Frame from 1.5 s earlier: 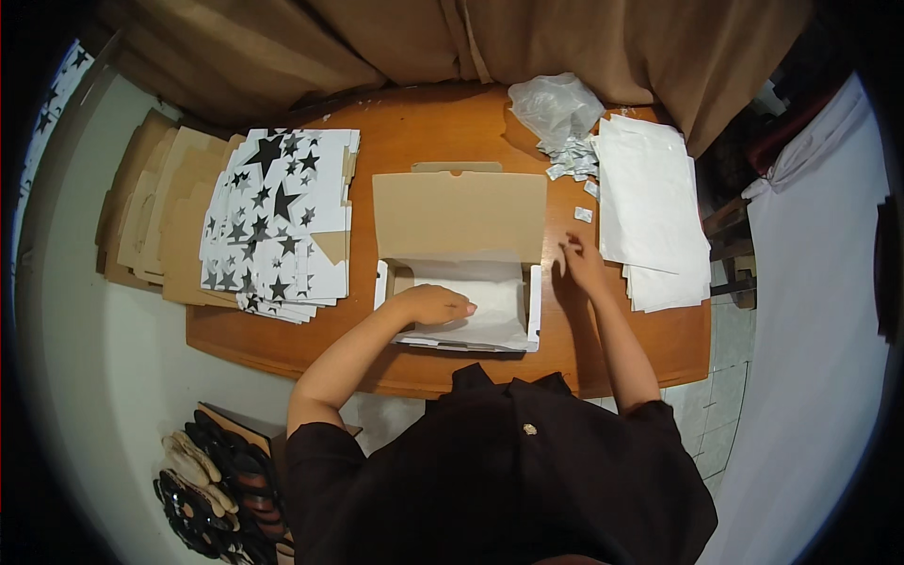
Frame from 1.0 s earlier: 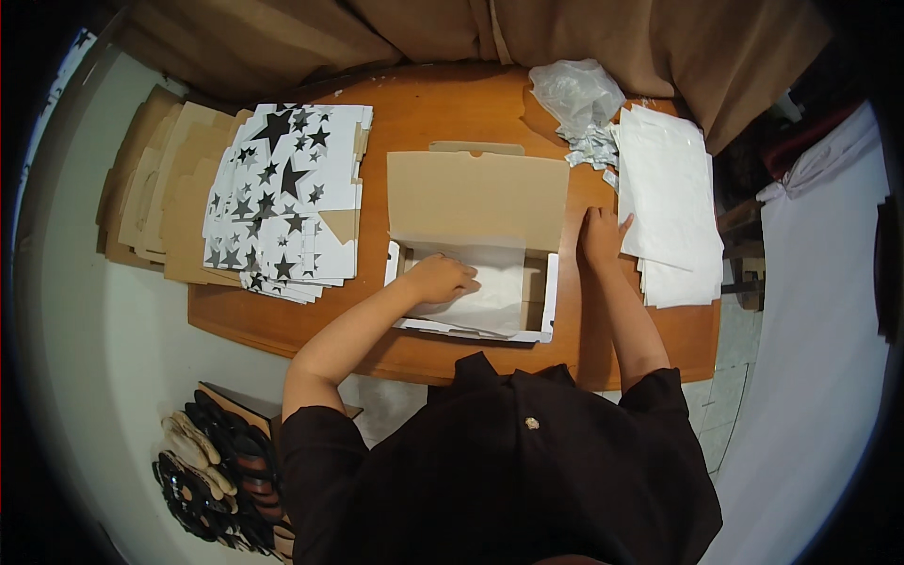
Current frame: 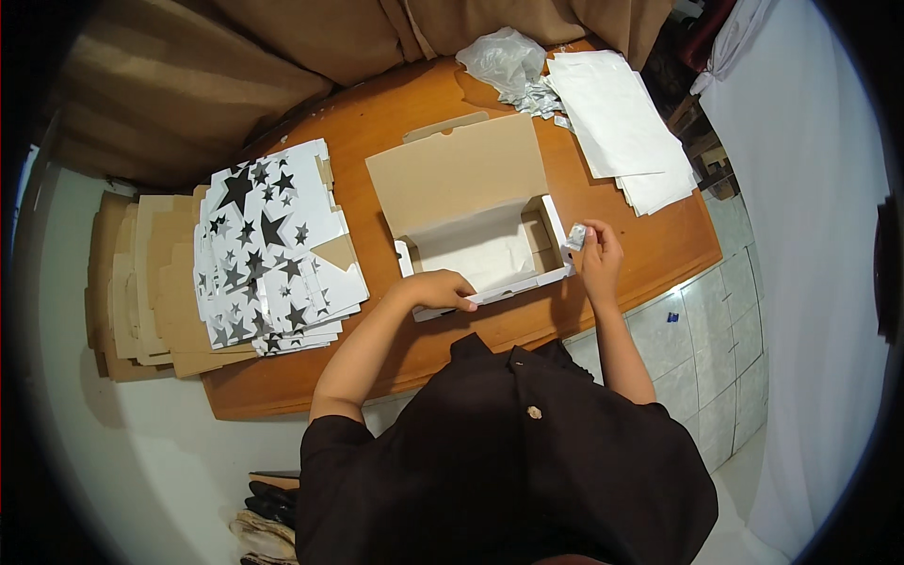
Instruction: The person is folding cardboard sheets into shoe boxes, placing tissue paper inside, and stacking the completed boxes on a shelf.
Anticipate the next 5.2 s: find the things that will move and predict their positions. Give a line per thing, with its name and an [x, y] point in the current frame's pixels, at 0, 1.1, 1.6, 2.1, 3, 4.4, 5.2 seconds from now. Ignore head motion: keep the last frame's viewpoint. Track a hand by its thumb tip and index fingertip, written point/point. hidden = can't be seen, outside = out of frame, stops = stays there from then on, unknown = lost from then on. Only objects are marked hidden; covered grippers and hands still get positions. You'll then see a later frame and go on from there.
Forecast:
white tissue paper sheet: [476, 254] [476, 267] [483, 259] [493, 266] [482, 260] [479, 270] [484, 273]
small silica gel packet: [576, 237] hidden hidden hidden hidden hidden [547, 218]
left hand: [476, 309]/[472, 298] [479, 314]/[486, 303] [502, 292]/[486, 280] [457, 278]/[456, 270] [448, 280]/[456, 262] [449, 268]/[454, 250] [468, 299]/[470, 296]
right hand: [589, 231]/[580, 229] [527, 255]/[531, 258] [531, 234]/[534, 237] [549, 249]/[551, 252] [547, 270]/[548, 259] [529, 263]/[532, 230] [548, 232]/[556, 196]

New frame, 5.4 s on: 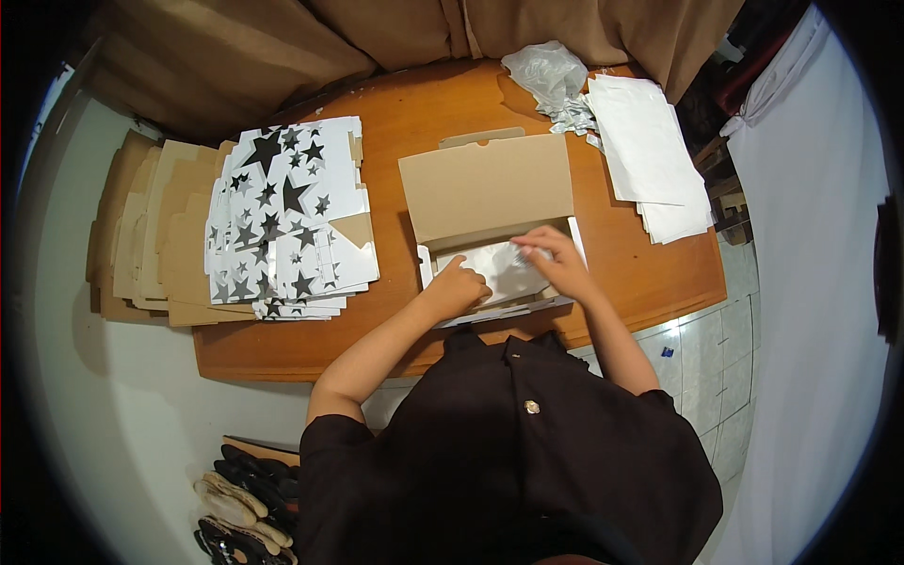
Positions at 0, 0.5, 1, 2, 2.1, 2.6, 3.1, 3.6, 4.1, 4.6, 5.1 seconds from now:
star-patterned shoe box: [497, 257] [500, 257] [499, 244] [494, 243] [493, 242] [494, 239] [494, 241] [493, 236] [493, 234] [493, 234] [491, 247]
small silica gel packet: [524, 253] [493, 274] [493, 274] hidden hidden hidden hidden hidden hidden hidden hidden
left hand: [479, 299]/[483, 299] [441, 305]/[438, 293] [446, 292]/[445, 282] [480, 301]/[482, 292] [474, 294]/[472, 282] [463, 283]/[463, 273] stops
right hand: [529, 252]/[520, 240] [560, 199]/[577, 170] [574, 193]/[576, 184] [535, 283]/[545, 266] [534, 283]/[543, 265] [537, 282]/[543, 266] [537, 286]/[540, 268] [505, 297]/[505, 286] [506, 289]/[504, 280] [510, 283]/[507, 272] [542, 237]/[550, 217]

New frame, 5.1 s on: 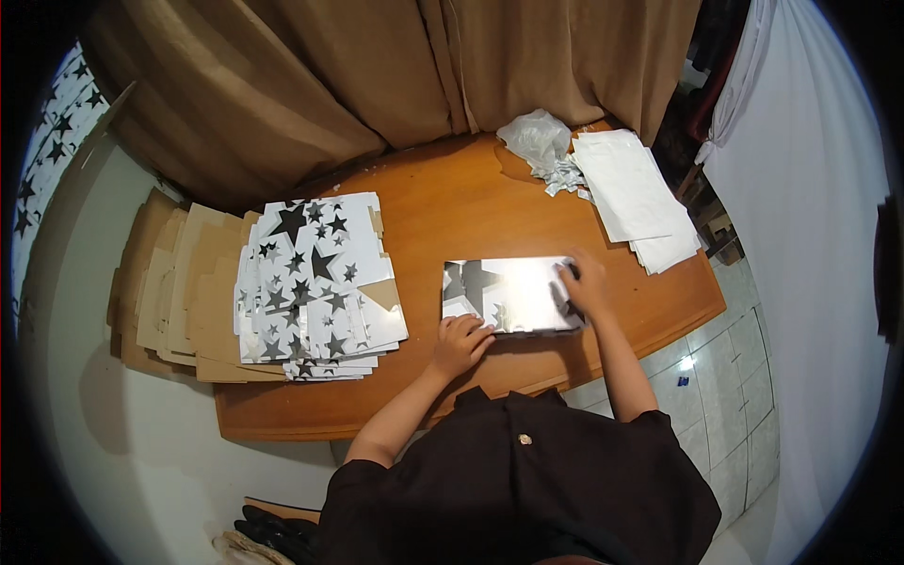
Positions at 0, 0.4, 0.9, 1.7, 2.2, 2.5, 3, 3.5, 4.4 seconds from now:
star-patterned shoe box: [511, 295] [499, 290] [467, 313] hidden hidden hidden hidden hidden hidden
left hand: [491, 341]/[488, 330] [461, 314]/[437, 300] [483, 377]/[455, 352] unknown
right hand: [555, 280]/[559, 262] [563, 306]/[564, 300] [541, 364]/[549, 323] outside unknown

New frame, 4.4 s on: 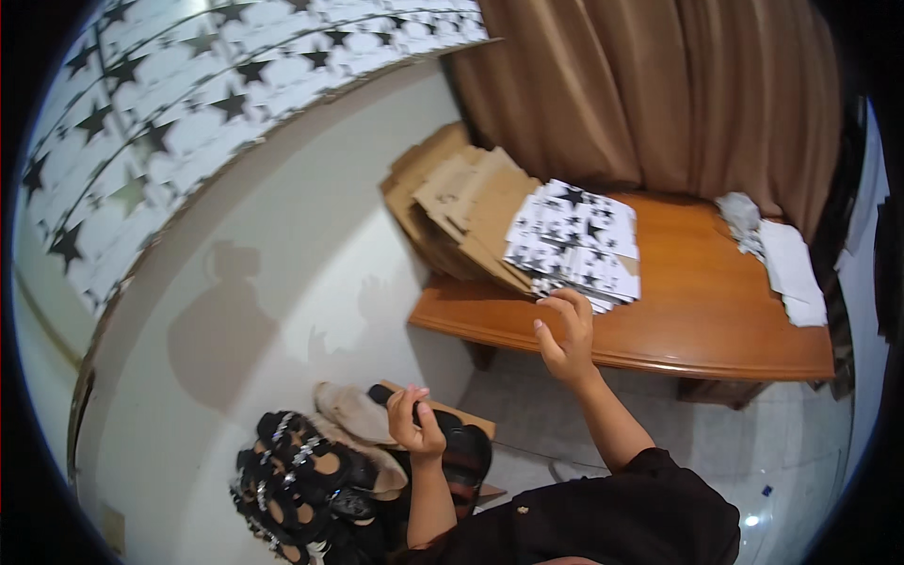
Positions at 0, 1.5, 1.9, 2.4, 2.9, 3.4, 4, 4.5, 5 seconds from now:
star-patterned foldable shoe box: [581, 240] [589, 220] [597, 216] [619, 269] [629, 292] [658, 310] [700, 333] [705, 302] [702, 307]
left hand: [423, 406]/[414, 388] [583, 261]/[581, 269] [517, 214]/[525, 211] [542, 228]/[556, 218] [579, 239]/[592, 250] [605, 261]/[613, 273] [646, 271]/[651, 283] [651, 272]/[660, 283] [646, 286]/[654, 299]
right hand: [539, 325]/[543, 307] [656, 295]/[665, 282] [693, 266]/[686, 265] [667, 316]/[651, 316] [687, 299]/[671, 307] [701, 297]/[708, 291] [752, 330]/[751, 326] [763, 317]/[751, 317] [751, 326]/[735, 327]

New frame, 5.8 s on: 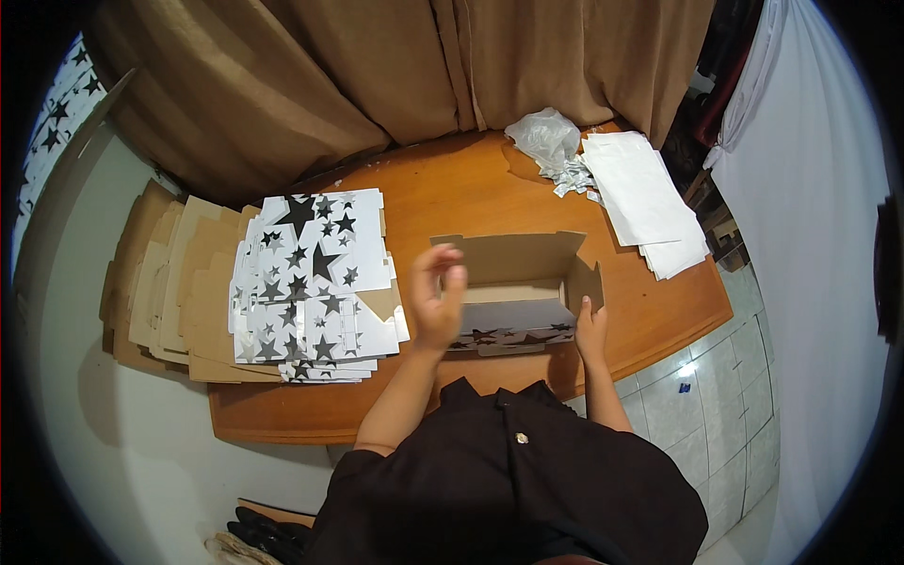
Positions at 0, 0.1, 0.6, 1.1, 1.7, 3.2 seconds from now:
left hand: [448, 268]/[439, 245] [482, 261]/[478, 234] [472, 315]/[468, 271] [472, 330]/[464, 310] [368, 304]/[367, 287] [467, 323]/[438, 290]
right hand: [583, 299]/[584, 288] [586, 299]/[584, 291] [598, 296]/[596, 293] [566, 307]/[562, 303] [558, 329]/[561, 307] [553, 325]/[545, 321]

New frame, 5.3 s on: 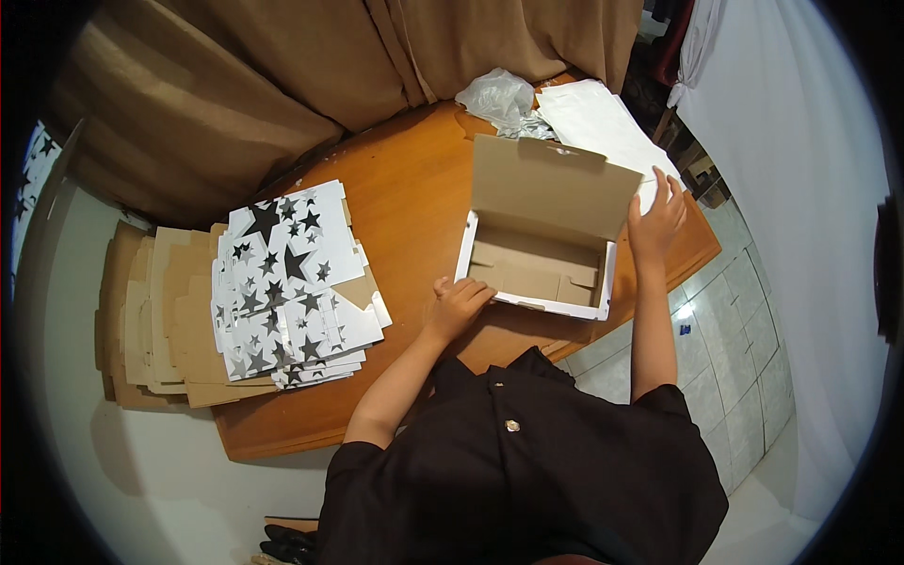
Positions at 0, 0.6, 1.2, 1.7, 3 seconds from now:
star-patterned foldable shoe box: [538, 254] [513, 273] [509, 284] [492, 281] [492, 281]
white tissue paper sheet: [600, 124] [600, 124] [600, 124] [600, 124] [508, 172]
left hand: [489, 300]/[491, 292] [495, 296]/[497, 274] [504, 309]/[489, 281] [481, 273]/[484, 263] [428, 131]/[441, 136]
right hand: [629, 199]/[647, 176] [588, 259]/[585, 248] [521, 320]/[536, 285] [581, 196]/[585, 189] [581, 260]/[576, 239]

